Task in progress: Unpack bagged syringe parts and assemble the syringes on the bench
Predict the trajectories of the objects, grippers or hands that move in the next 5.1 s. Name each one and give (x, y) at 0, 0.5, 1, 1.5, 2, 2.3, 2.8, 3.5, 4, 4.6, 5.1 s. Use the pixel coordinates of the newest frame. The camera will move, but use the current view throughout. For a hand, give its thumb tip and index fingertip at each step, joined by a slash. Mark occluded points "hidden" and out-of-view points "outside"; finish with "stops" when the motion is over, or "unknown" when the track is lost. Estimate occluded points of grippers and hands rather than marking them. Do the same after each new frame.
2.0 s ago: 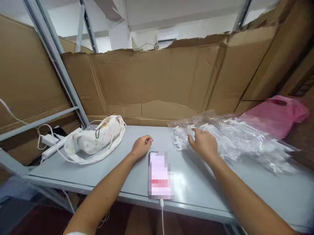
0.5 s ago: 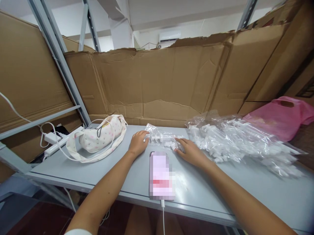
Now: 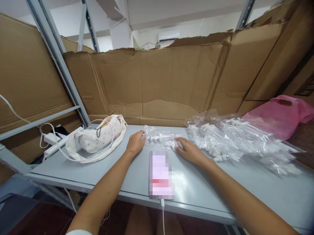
clear plastic bag: (161, 137) (159, 137) (162, 139) (162, 138) (165, 138) (169, 133) (169, 135) (172, 133) (178, 131) (181, 128) (182, 125)
clear syringe barrel: hidden hidden hidden hidden hidden hidden (157, 138) (155, 138) (148, 136) (143, 133) (144, 133)
bunch of small white nozzles: (169, 143) (170, 142) (170, 143) (169, 143) (172, 140) (175, 135) (173, 138) (169, 139) (170, 137) (168, 140) (163, 140)
left hand: (144, 138)/(146, 134) (133, 135)/(138, 134) (153, 138)/(155, 133) (139, 131)/(141, 132) (143, 129)/(148, 130) (140, 126)/(147, 126) (150, 136)/(149, 132) (148, 145)/(145, 141) (141, 141)/(140, 137) (140, 136)/(140, 129) (152, 137)/(152, 136)
right hand: (177, 147)/(174, 139) (178, 146)/(176, 139) (177, 147)/(176, 138) (177, 148)/(176, 138) (180, 136)/(178, 134) (191, 128)/(188, 129) (186, 131)/(184, 130) (189, 130)/(187, 128) (193, 132)/(195, 125) (195, 128)/(200, 124) (197, 126)/(199, 128)

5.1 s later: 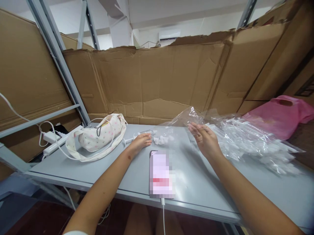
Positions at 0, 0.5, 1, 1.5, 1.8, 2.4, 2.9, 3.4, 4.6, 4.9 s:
clear plastic bag: (183, 124) (184, 124) (185, 121) (192, 119) (183, 123) (162, 151) (168, 151) (168, 176) (167, 152) (167, 139)
left hand: (152, 136)/(152, 135) (154, 137)/(154, 136) (153, 138)/(154, 137) (153, 137)/(154, 136) (150, 131)/(152, 132) (155, 136)/(155, 143) (154, 137)/(157, 142) (156, 135)/(159, 143) (156, 135)/(157, 142) (159, 139)/(160, 144)
right hand: (197, 125)/(199, 128) (178, 136)/(177, 133) (185, 132)/(182, 126) (190, 130)/(189, 124) (187, 130)/(186, 128) (170, 144)/(170, 146) (176, 138)/(178, 143) (174, 139)/(173, 146) (177, 136)/(174, 140) (180, 134)/(176, 137)

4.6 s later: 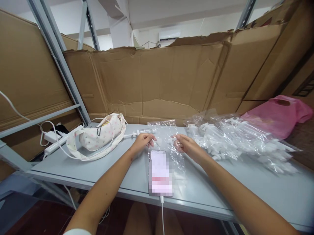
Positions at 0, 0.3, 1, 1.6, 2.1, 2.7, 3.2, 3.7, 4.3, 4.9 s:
clear plastic bag: (166, 151) (167, 138) (165, 122) (167, 120) (168, 121) (164, 127) (141, 135) (140, 140) stops
clear syringe barrel: (144, 132) (144, 132) (144, 132) (144, 132) (143, 127) (143, 122) (124, 112) (133, 116) (159, 130) (162, 135)
white syringe plunger with cap: (129, 135) (129, 135) (129, 135) (129, 135) (129, 135) (128, 137) (127, 138) (132, 138) (189, 119) (187, 135)
small white syringe nozzle: hidden hidden hidden hidden hidden (150, 116) (123, 101) (134, 106) (141, 120) (149, 134)
left hand: (155, 134)/(157, 141) (158, 139)/(159, 143) (156, 135)/(157, 137) (158, 140)/(157, 133) (151, 135)/(151, 132) (140, 131)/(138, 123) (125, 118)/(127, 119) (132, 120)/(136, 123) (148, 131)/(149, 127) (151, 135)/(152, 134)
right hand: (177, 136)/(173, 140) (179, 133)/(175, 137) (172, 141)/(171, 142) (171, 142)/(170, 137) (173, 140)/(173, 137) (173, 141)/(172, 137) (147, 142)/(148, 134) (149, 137)/(148, 125) (160, 134)/(162, 129) (173, 131)/(171, 133)

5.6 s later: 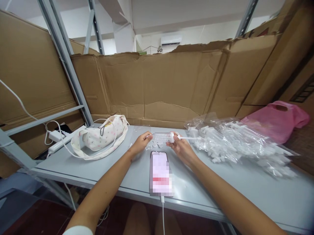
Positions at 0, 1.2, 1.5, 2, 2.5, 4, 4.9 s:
left hand: (153, 135)/(151, 141) (149, 131)/(148, 143) (154, 135)/(152, 134) (150, 132)/(149, 142) (151, 133)/(150, 137) (149, 131)/(150, 138) (151, 133)/(150, 133)

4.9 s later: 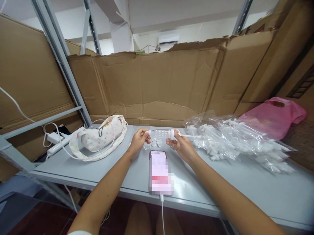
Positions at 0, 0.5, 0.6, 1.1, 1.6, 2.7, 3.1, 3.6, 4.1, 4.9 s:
clear syringe barrel: (162, 133) (168, 128) (168, 129) (164, 132) (161, 136) (156, 121) stops
white syringe plunger with cap: (186, 136) (194, 134) (195, 134) (190, 135) (186, 136) (176, 122) (173, 120) stops
small white syringe nozzle: (148, 133) (152, 140) (155, 143) hidden hidden hidden hidden hidden hidden hidden
clear plastic bag: hidden hidden hidden hidden hidden hidden hidden (197, 132) (193, 135) (185, 140)
left hand: (149, 132)/(149, 133) (153, 141)/(152, 141) (155, 145)/(156, 144) (154, 138)/(154, 132) (158, 141)/(155, 133) (158, 125)/(155, 119) (158, 123)/(156, 119) (154, 124)/(152, 118) (146, 134)/(147, 130) (151, 131)/(154, 122)
right hand: (175, 132)/(172, 132) (181, 128)/(181, 128) (180, 128)/(181, 129) (178, 130)/(177, 130) (174, 132)/(170, 133) (172, 124)/(170, 125) (169, 123)/(169, 123) (186, 115)/(188, 114) unknown

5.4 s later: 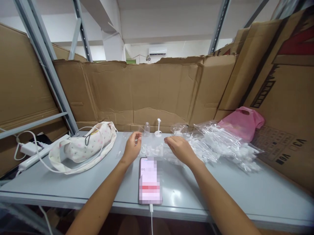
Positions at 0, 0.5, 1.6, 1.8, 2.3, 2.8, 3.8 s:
clear plastic bag: (162, 146) (163, 149) (161, 145) (158, 133) (162, 134) (166, 134) (176, 127)
clear syringe with white plunger: hidden hidden hidden (155, 136) (156, 137) (156, 139) (138, 135)
left hand: (141, 138)/(143, 135) (149, 147)/(150, 148) (154, 151)/(154, 135) (147, 142)/(144, 128) (146, 141)/(149, 137) (147, 146)/(147, 139) (131, 137)/(130, 138)
right hand: (169, 142)/(165, 144) (171, 141)/(167, 143) (169, 139)/(165, 134) (177, 133)/(180, 124) (174, 132)/(168, 134) (178, 131)/(176, 128) (183, 128)/(183, 126)

